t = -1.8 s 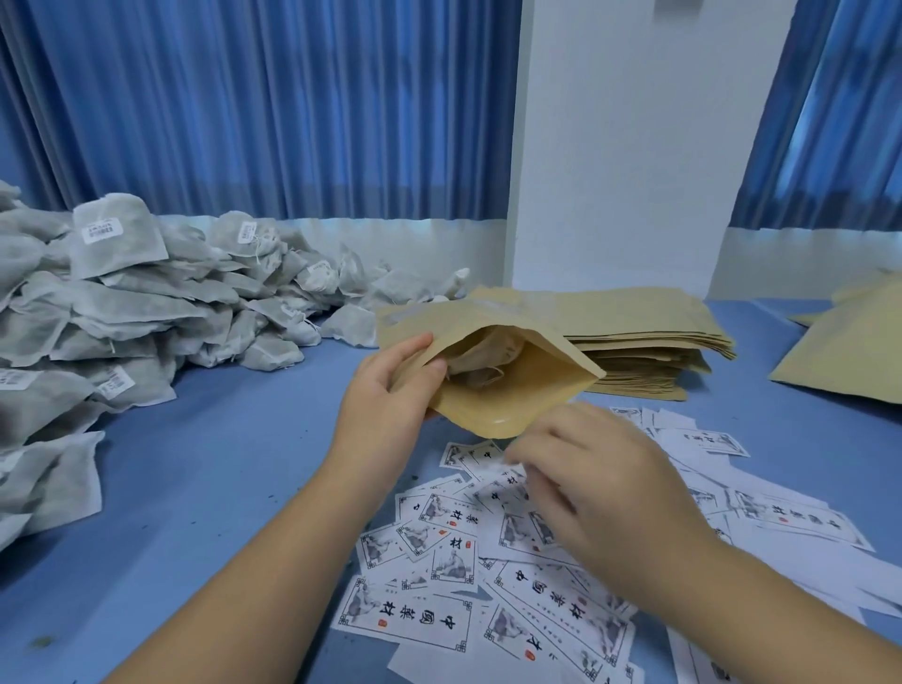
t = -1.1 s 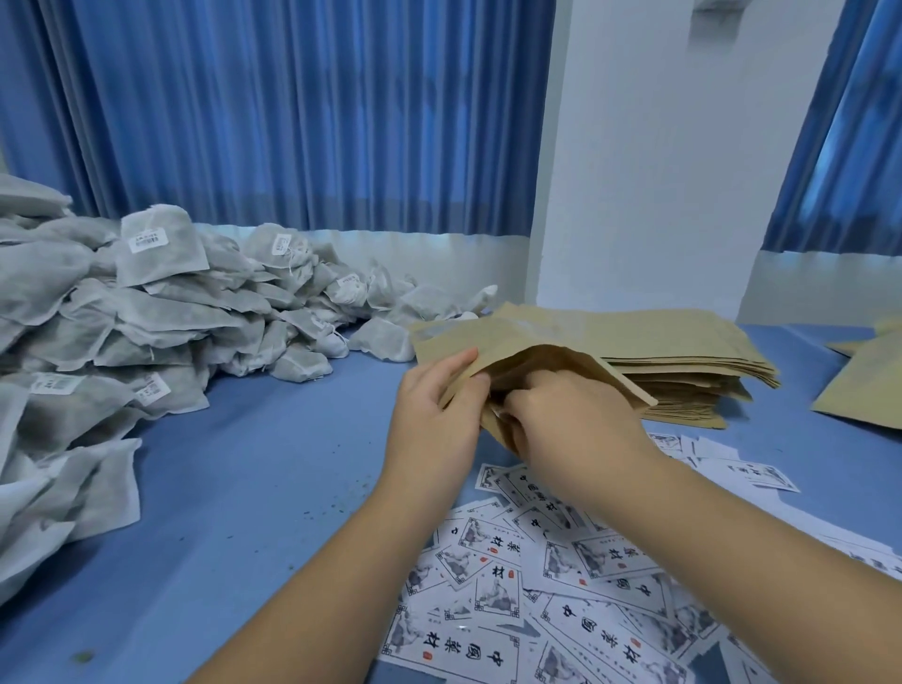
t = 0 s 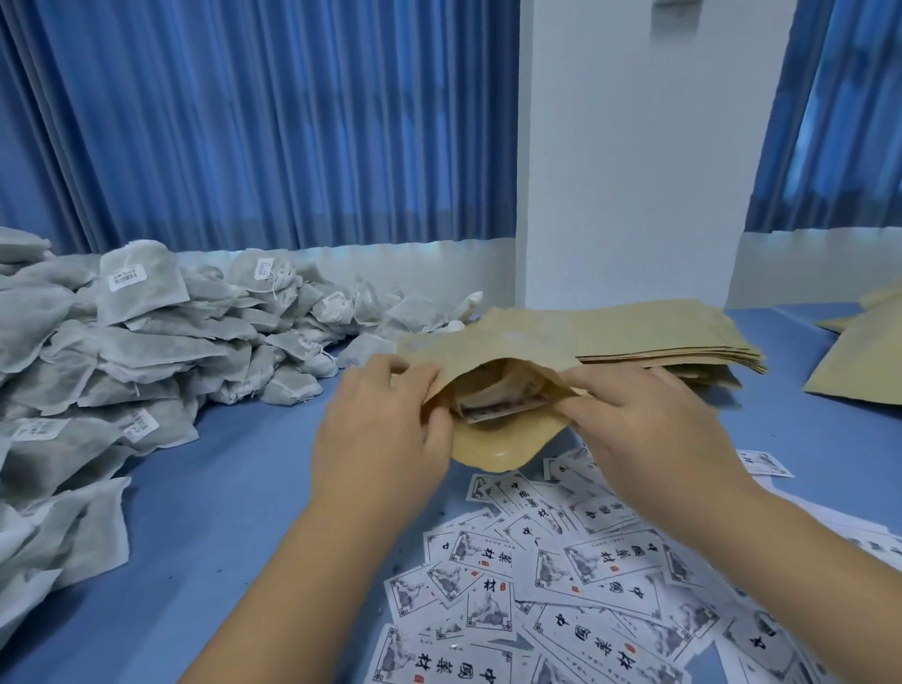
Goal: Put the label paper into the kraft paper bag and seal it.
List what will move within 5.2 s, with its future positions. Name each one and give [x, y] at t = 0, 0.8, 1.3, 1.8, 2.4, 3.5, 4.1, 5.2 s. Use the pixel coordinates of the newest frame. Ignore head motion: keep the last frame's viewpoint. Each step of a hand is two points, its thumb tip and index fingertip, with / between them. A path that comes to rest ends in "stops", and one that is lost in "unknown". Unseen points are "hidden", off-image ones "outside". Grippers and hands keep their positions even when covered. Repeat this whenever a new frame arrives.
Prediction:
kraft paper bag: [486, 369] [506, 388] [505, 391] [492, 400] [495, 410] [517, 386] [514, 383] [523, 387]
left hand: [431, 397]/[436, 367] [477, 466]/[500, 455] [496, 474]/[530, 422] [474, 484]/[491, 471] [523, 491]/[500, 506] [428, 454]/[448, 437] [443, 437]/[439, 440] [417, 442]/[429, 441]
right hand: [594, 435]/[565, 420] [594, 451]/[588, 450] [609, 452]/[586, 424] [589, 491]/[569, 479] [568, 486]/[542, 489] [615, 427]/[612, 420] [619, 436]/[616, 431] [636, 441]/[634, 432]

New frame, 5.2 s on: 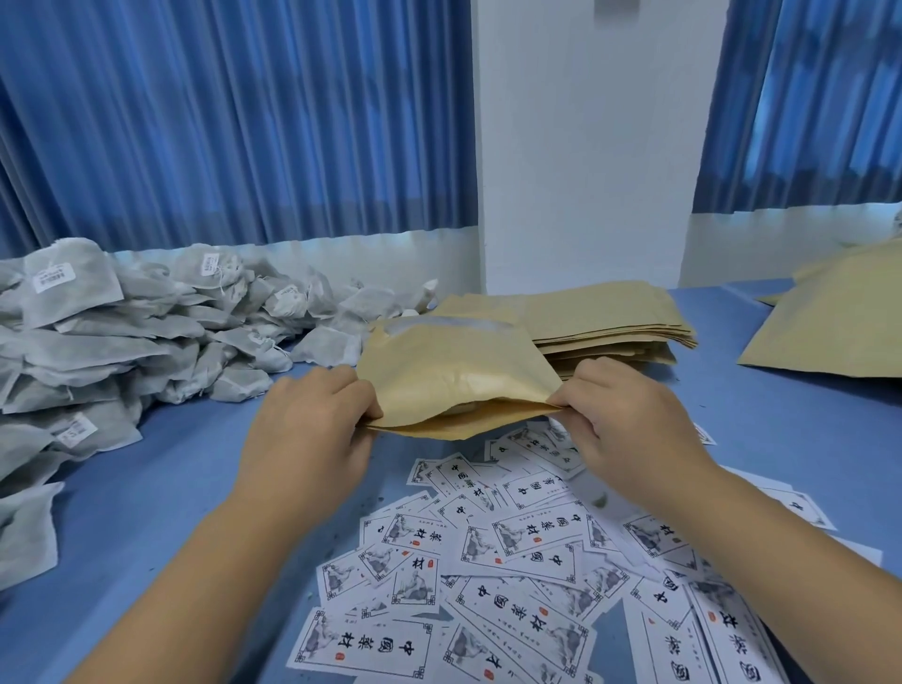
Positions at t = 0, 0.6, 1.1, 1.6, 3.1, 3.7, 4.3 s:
kraft paper bag: [454, 371] [454, 374] [452, 377] [454, 379] [464, 372] [462, 376] [474, 371]
left hand: [350, 430]/[361, 428] [369, 446]/[381, 432] [388, 450]/[395, 440] [407, 455]/[414, 449] [400, 440]/[411, 434] [416, 446]/[413, 448] [415, 432]/[407, 394]
right hand: [564, 418]/[561, 409] [556, 436]/[539, 429] [528, 437]/[520, 433] [519, 440]/[509, 437] [526, 422]/[534, 430] [517, 443]/[508, 440] [508, 431]/[491, 412]

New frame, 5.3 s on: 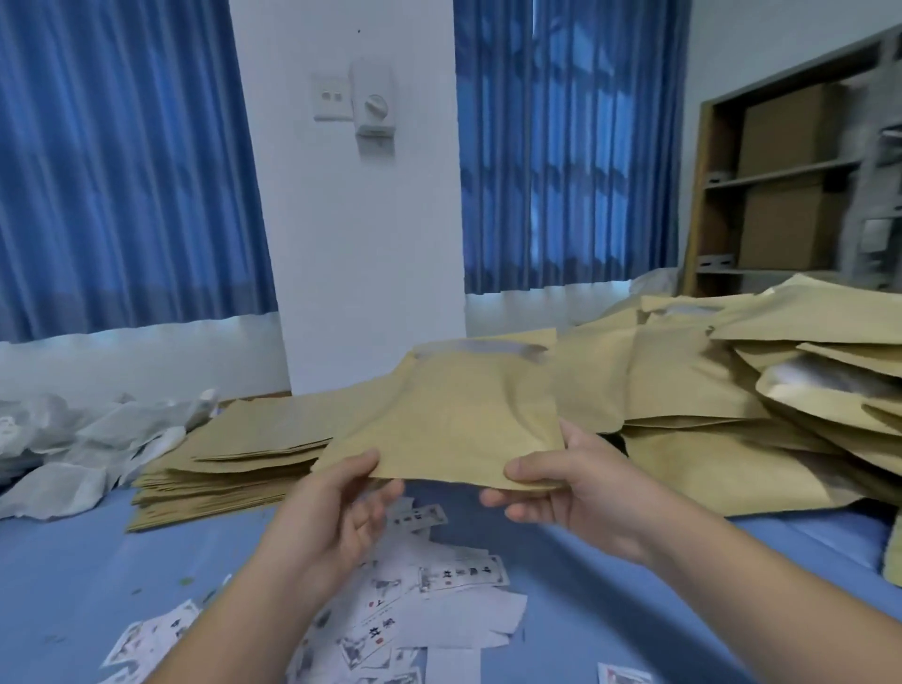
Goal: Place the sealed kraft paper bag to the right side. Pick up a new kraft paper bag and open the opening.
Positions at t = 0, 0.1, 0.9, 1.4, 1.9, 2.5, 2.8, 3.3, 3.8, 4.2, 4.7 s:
kraft paper bag: [454, 416] [505, 402] [722, 304] [722, 304] [722, 304] hidden hidden hidden hidden hidden hidden
kraft paper bag: [289, 420] [289, 420] [289, 420] [289, 420] [289, 420] [289, 420] [286, 424] [252, 491] [215, 486] [206, 485] [202, 485]
left hand: [383, 459]/[382, 462] [437, 443]/[433, 448] [624, 363]/[629, 363] [471, 408]/[479, 403] [126, 518]/[141, 517] [114, 564]/[138, 553] [126, 546]/[149, 529] [235, 523]/[240, 488] [127, 549]/[152, 525] [125, 502]/[146, 507] [119, 505]/[161, 499]
right hand: [500, 472]/[492, 431] [547, 453]/[538, 416] [728, 346]/[721, 349] [534, 402]/[535, 406] [319, 489]/[309, 483] [363, 449]/[362, 436] [325, 439]/[339, 454] [197, 459]/[192, 488] [123, 507]/[144, 512] [110, 539]/[121, 523] [120, 515]/[129, 518]

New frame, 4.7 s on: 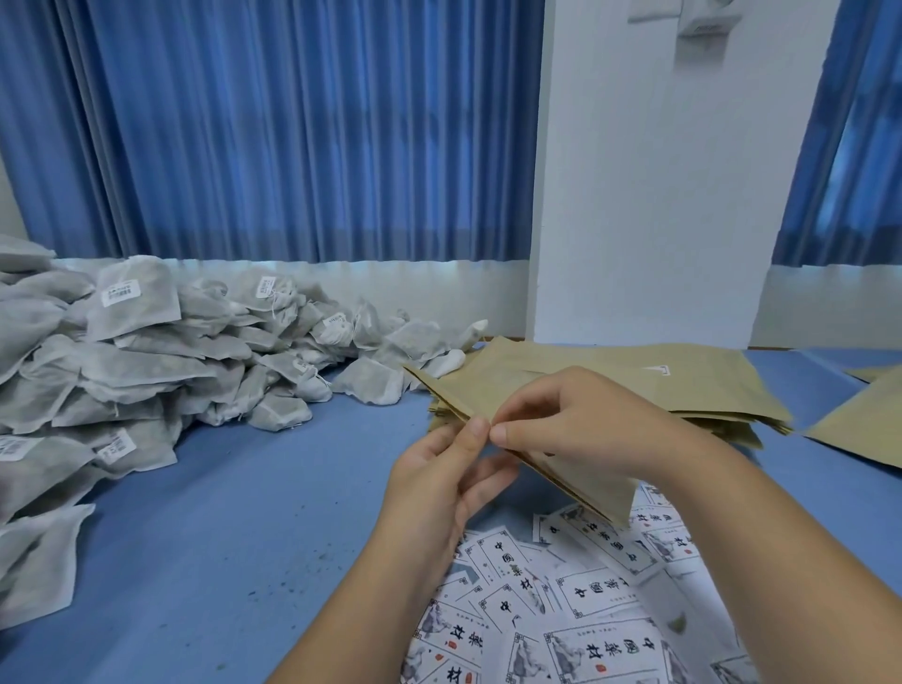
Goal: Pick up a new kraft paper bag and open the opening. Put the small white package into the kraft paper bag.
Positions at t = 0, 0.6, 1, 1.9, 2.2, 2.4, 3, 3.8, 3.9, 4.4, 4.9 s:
kraft paper bag: [543, 420] [550, 418] [546, 423] [510, 412] [528, 399] [529, 399] [529, 405] [434, 450] [428, 456] [424, 458] [421, 455]
left hand: [486, 420]/[495, 421] [490, 456]/[494, 457] [481, 467]/[491, 464] [462, 474]/[482, 438] [444, 475]/[457, 467] [440, 461]/[450, 459] [389, 446]/[404, 435] [112, 516]/[150, 485] [23, 566]/[91, 490] outside outside
right hand: [484, 429]/[485, 434] [502, 420]/[511, 435] [503, 423]/[509, 440] [466, 448]/[464, 419] [506, 386]/[489, 375] [497, 393]/[482, 388] [452, 415]/[439, 403] [318, 461]/[282, 437] [305, 475]/[268, 456] [302, 477]/[271, 449] [310, 473]/[274, 451]

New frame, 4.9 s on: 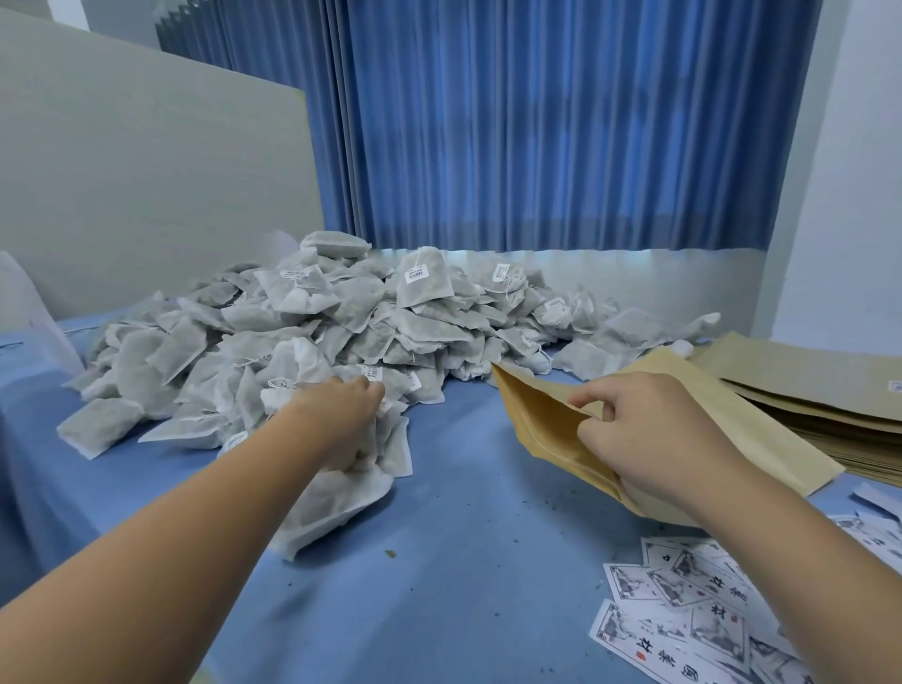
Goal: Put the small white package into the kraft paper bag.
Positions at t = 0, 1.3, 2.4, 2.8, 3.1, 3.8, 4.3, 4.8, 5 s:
kraft paper bag: [660, 432] [690, 416] [724, 424] [736, 417] [711, 426] [692, 420] [682, 412] stops
small white package: [352, 430] [521, 476] [577, 440] [575, 461] [564, 465] [572, 451] [583, 420] [593, 420] [596, 429]
left hand: [353, 446]/[367, 405] [562, 483]/[530, 434] [602, 428]/[599, 386] [602, 428]/[595, 417] [598, 422]/[550, 414] [595, 417]/[570, 433] [593, 428]/[575, 429] [556, 397]/[566, 401] [441, 405]/[423, 389]
right hand: [590, 420]/[559, 399] [654, 393]/[625, 390] [666, 398]/[633, 393] [642, 406]/[620, 401] [600, 423]/[578, 418] [603, 413]/[582, 411] [607, 393]/[587, 394] [617, 393]/[586, 383] [611, 400]/[583, 395]

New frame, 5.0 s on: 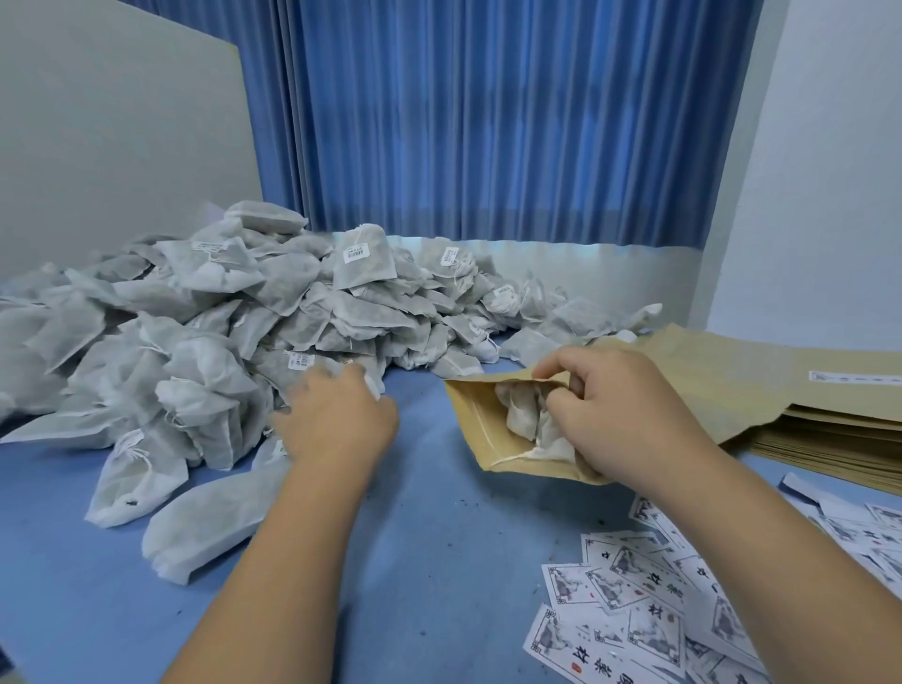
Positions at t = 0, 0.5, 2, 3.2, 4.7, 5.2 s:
kraft paper bag: [620, 405] [631, 397] [650, 394] [622, 410] [595, 397] [600, 417]
small white package: [538, 420] [561, 412] [590, 426] hidden hidden hidden
small white package with tag: [317, 430] [374, 419] [543, 423] [511, 462] [542, 402] [549, 441]
left hand: [376, 395]/[357, 377] [431, 409]/[393, 434] [545, 429]/[539, 423] [533, 422]/[527, 447] [564, 413]/[574, 419] [353, 458]/[340, 437]
right hand: [555, 389]/[526, 384] [583, 378]/[558, 378] [587, 376]/[564, 376] [552, 414]/[514, 374] [573, 364]/[543, 327] [548, 397]/[518, 361]

